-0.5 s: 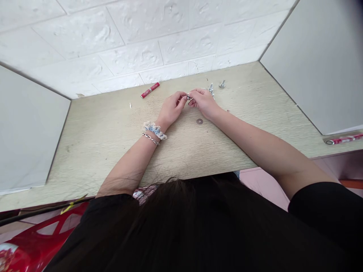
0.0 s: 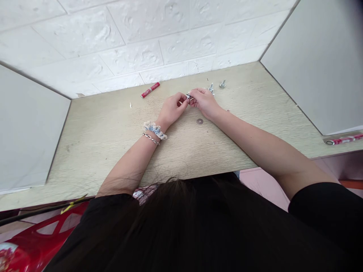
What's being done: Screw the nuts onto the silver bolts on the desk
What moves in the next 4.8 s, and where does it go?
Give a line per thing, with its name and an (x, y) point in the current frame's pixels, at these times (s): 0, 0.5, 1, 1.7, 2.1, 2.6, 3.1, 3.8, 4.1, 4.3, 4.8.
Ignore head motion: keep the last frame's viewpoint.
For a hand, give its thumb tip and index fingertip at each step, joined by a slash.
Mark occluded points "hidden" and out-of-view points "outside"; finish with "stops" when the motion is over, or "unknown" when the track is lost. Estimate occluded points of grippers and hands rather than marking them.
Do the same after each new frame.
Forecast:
right hand: (187, 91)/(190, 96) (184, 92)/(185, 97) (186, 93)/(186, 97) (184, 92)/(185, 98) (184, 92)/(186, 98) (185, 98)/(184, 99) stops

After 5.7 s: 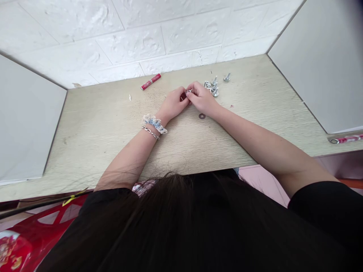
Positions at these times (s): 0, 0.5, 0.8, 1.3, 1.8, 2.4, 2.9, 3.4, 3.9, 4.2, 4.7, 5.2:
left hand: (189, 97)/(188, 99) (189, 97)/(187, 99) (189, 97)/(187, 99) (190, 97)/(187, 99) (190, 96)/(187, 99) (191, 93)/(188, 99) (191, 94)/(189, 99) (190, 96)/(187, 100) (189, 94)/(188, 96) (190, 93)/(187, 97) (191, 89)/(187, 93) (188, 84)/(187, 89)
right hand: (185, 93)/(185, 93) (184, 91)/(186, 93) (184, 91)/(185, 92) (185, 91)/(185, 92) (185, 92)/(184, 92) (185, 92)/(185, 93) (185, 91)/(185, 93) (185, 91)/(185, 93) (185, 89)/(185, 92) (188, 86)/(185, 91) (190, 81)/(187, 89) (190, 84)/(185, 96)

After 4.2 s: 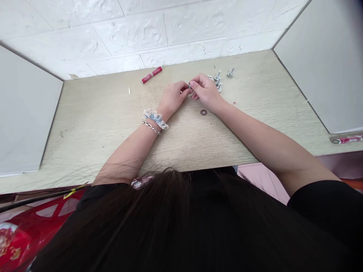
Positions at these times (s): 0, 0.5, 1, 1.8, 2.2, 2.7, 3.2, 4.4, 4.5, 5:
silver bolt: (189, 85) (191, 82) (189, 83) (190, 84) (194, 85) (196, 87) (188, 86) (190, 86) (193, 87) (180, 81)
left hand: (191, 88)/(189, 92) (192, 83)/(189, 87) (190, 77)/(189, 83) (191, 78)/(190, 82) (193, 82)/(195, 85) (195, 86)/(197, 87) (189, 78)/(192, 83) (189, 79)/(190, 84) (192, 82)/(193, 85) (182, 74)/(183, 81)
right hand: (189, 80)/(187, 85) (193, 75)/(189, 84) (192, 77)/(186, 91) (185, 82)/(182, 85) (182, 87)/(186, 86) (183, 90)/(184, 88) (186, 83)/(182, 86) (191, 83)/(188, 85) (190, 85)/(186, 85) (187, 88)/(184, 93)

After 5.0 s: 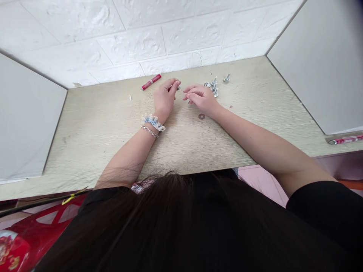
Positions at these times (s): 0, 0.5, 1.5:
silver bolt: (179, 88) (190, 93) (185, 94)
left hand: (180, 81)/(182, 87) (190, 88)/(191, 93) (187, 84)/(188, 93)

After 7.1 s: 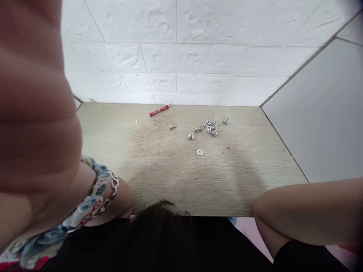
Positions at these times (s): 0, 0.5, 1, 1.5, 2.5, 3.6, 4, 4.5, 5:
silver bolt with washer and nut: (191, 136) (191, 136) (191, 136) (191, 136) (188, 127) stops

